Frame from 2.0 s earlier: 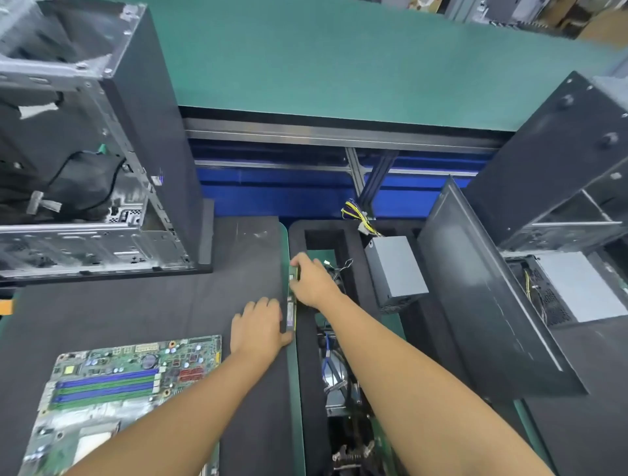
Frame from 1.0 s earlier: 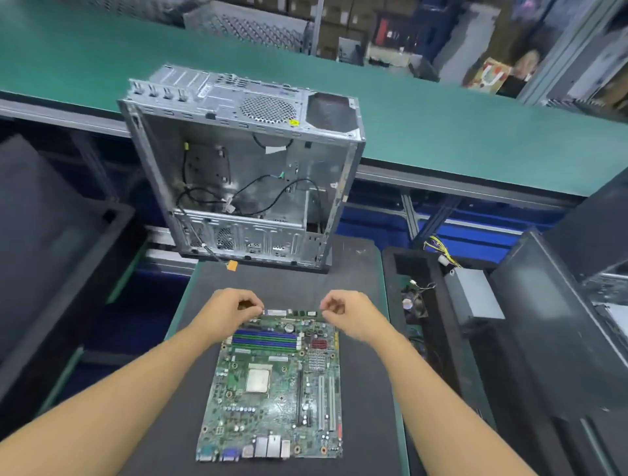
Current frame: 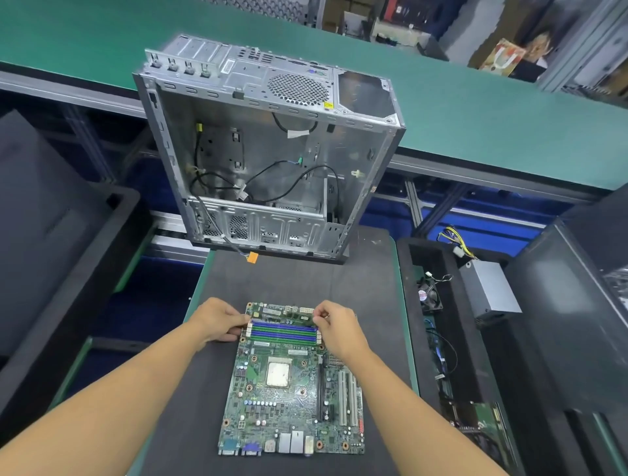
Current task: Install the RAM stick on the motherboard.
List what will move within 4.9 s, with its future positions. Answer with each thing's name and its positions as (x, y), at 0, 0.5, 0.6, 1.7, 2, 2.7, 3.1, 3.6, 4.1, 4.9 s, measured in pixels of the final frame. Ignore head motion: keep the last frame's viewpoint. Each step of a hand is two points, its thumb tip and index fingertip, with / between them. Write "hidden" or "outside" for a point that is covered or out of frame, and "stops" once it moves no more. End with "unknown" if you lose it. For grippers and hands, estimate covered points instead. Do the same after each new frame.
left hand: (249, 320)/(244, 326) (247, 318)/(248, 322) (246, 316)/(251, 318) (251, 314)/(254, 317) (252, 313)/(255, 319) (253, 314)/(255, 319) (254, 313)/(256, 318) (255, 317)/(257, 321) (251, 318)/(251, 321) (249, 317)/(249, 323)

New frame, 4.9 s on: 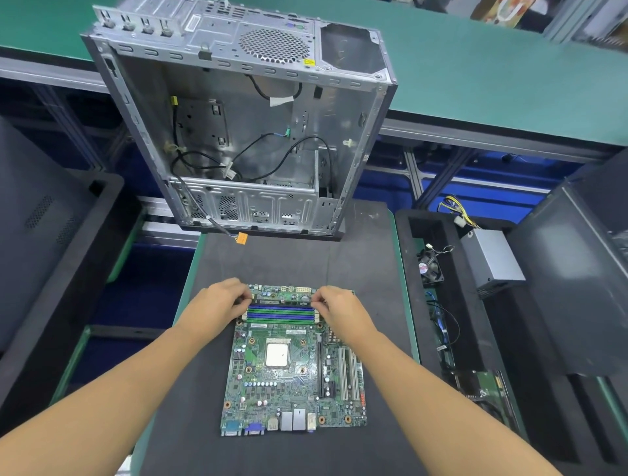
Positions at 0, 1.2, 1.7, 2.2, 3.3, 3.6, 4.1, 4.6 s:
green RAM stick: (281, 302) (280, 306) (279, 307) (279, 309) (279, 308) (279, 307) (279, 308) (421, 268)
left hand: (244, 300)/(244, 305) (260, 298)/(246, 307) (268, 300)/(236, 307) (269, 300)/(237, 308) (259, 299)/(240, 305) (259, 299)/(239, 305) (266, 300)/(243, 303) (248, 282)/(223, 311)
right hand: (315, 299)/(316, 301) (303, 300)/(325, 310) (293, 304)/(322, 313) (289, 304)/(321, 317) (300, 303)/(324, 308) (300, 303)/(323, 313) (300, 303)/(321, 312) (362, 301)/(372, 315)

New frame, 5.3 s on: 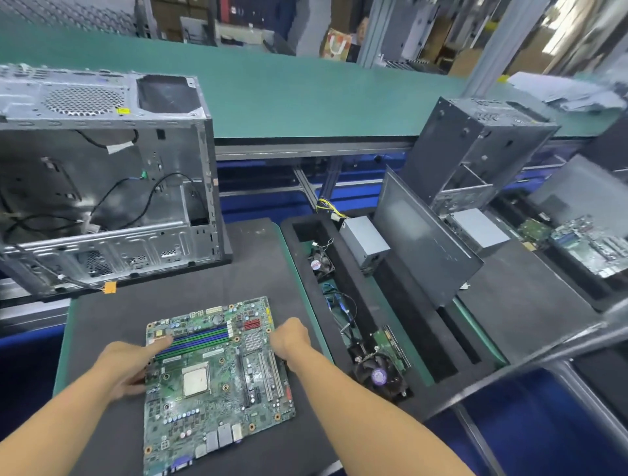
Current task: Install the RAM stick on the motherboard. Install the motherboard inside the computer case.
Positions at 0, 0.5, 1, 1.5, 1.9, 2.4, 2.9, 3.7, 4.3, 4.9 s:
green motherboard: (216, 381) (292, 309) (330, 292) (331, 295) (328, 294) (332, 287) stops
open metal computer case: (103, 186) (103, 186) (103, 186) (103, 186) (103, 186) (103, 186) (125, 188) (101, 240) (103, 291) (125, 322)
left hand: (176, 340)/(151, 359) (249, 272)/(232, 286) (294, 267)/(287, 284) (289, 273)/(288, 282) (241, 270)/(245, 270) (137, 255)/(142, 250) (63, 238)/(48, 281) (6, 257)/outside (13, 275)/outside (40, 284)/outside
right hand: (277, 336)/(279, 338) (342, 277)/(338, 278) (367, 263)/(366, 263) (361, 269)/(361, 269) (325, 254)/(319, 255) (214, 229)/(226, 220) (210, 211)/(211, 204) (194, 230)/(205, 241) (194, 262)/(208, 273) (207, 282)/(230, 292)

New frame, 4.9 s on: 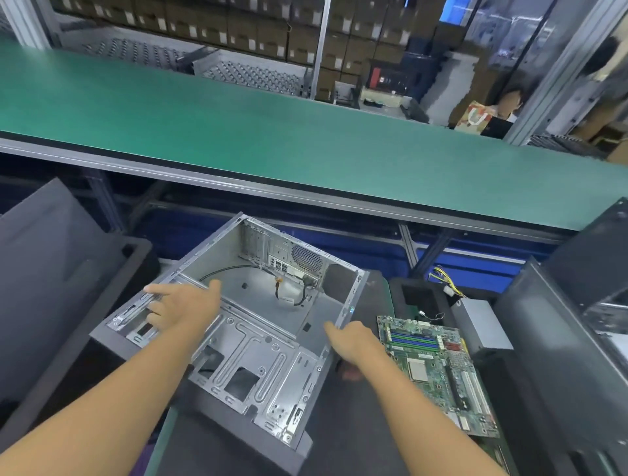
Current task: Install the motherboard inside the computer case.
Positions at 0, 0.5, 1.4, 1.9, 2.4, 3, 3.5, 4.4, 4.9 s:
open metal computer case: (245, 329) (242, 337) (252, 322) (265, 334) (276, 342) (268, 341) (258, 354) (293, 363) (307, 369)
left hand: (214, 282)/(143, 287) (167, 326)/(122, 313) (209, 270)/(190, 240) (269, 263)/(255, 240) (236, 358)/(254, 299) (208, 327)/(248, 277) (223, 303)/(269, 271) (263, 304)/(311, 285) (305, 347)/(328, 334)
right hand: (327, 323)/(341, 338) (318, 286)/(339, 252) (374, 330)/(379, 325) (369, 378)/(377, 384) (365, 309)/(375, 270) (358, 317)/(384, 296) (387, 363)/(387, 360) (384, 367)/(392, 340) (390, 371)/(408, 339)

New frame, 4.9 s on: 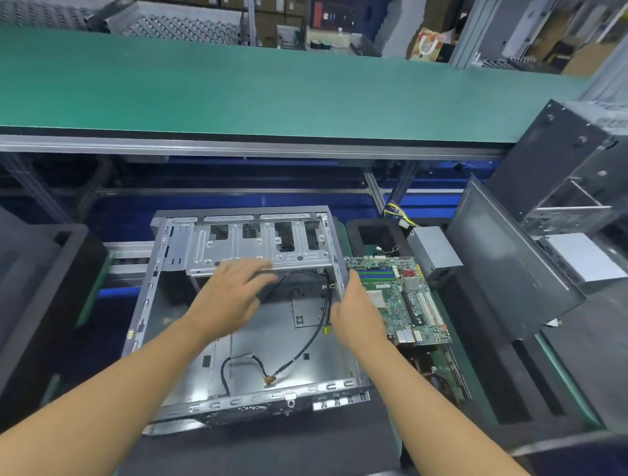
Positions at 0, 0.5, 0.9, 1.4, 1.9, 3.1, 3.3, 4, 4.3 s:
green motherboard: (394, 300) (394, 300) (394, 300) (394, 302) (391, 301) (312, 252) (268, 271) (243, 338) (255, 332)
black cable with yellow connector: (327, 302) (318, 315) (311, 316) (334, 309) (332, 315) (271, 281) (313, 315) (253, 275) (256, 287)
left hand: (252, 296)/(273, 279) (292, 351)/(283, 367) (282, 339)/(279, 352) (327, 316)/(329, 319) (310, 376)/(301, 375) (227, 268)/(230, 267) (208, 260)/(210, 259) (223, 234)/(219, 238) (230, 269)/(221, 274)
right hand: (340, 302)/(354, 271) (347, 316)/(345, 266) (352, 318)/(352, 268) (394, 332)/(391, 310) (403, 344)/(398, 328) (352, 290)/(348, 267) (314, 312)/(304, 289) (266, 371)/(263, 341) (269, 365)/(269, 342)

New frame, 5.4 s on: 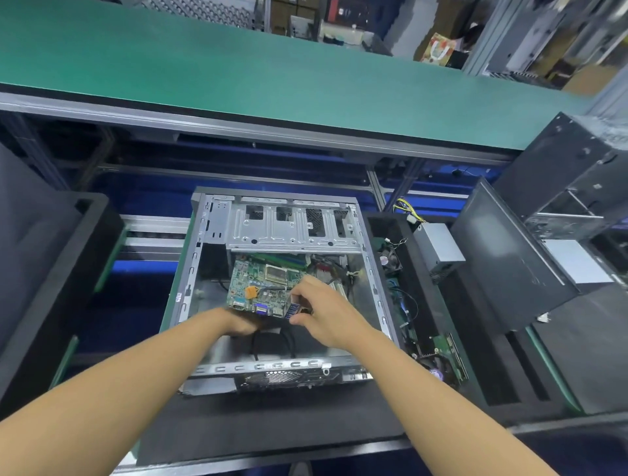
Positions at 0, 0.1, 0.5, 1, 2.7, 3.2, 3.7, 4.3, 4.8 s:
green motherboard: (285, 285) (291, 283) (299, 288) (303, 294) (295, 313) (295, 310) (296, 297) (291, 292) (291, 295)
left hand: (267, 321)/(266, 319) (265, 320)/(255, 307) (254, 286)/(250, 278) (257, 277)/(261, 275) unknown
right hand: (289, 317)/(294, 304) (297, 313)/(302, 302) (318, 320)/(322, 306) (327, 331)/(328, 313) (295, 349)/(294, 328) (295, 348)/(295, 333) (293, 329)/(293, 313) (286, 324)/(283, 302) (291, 333)/(287, 317)

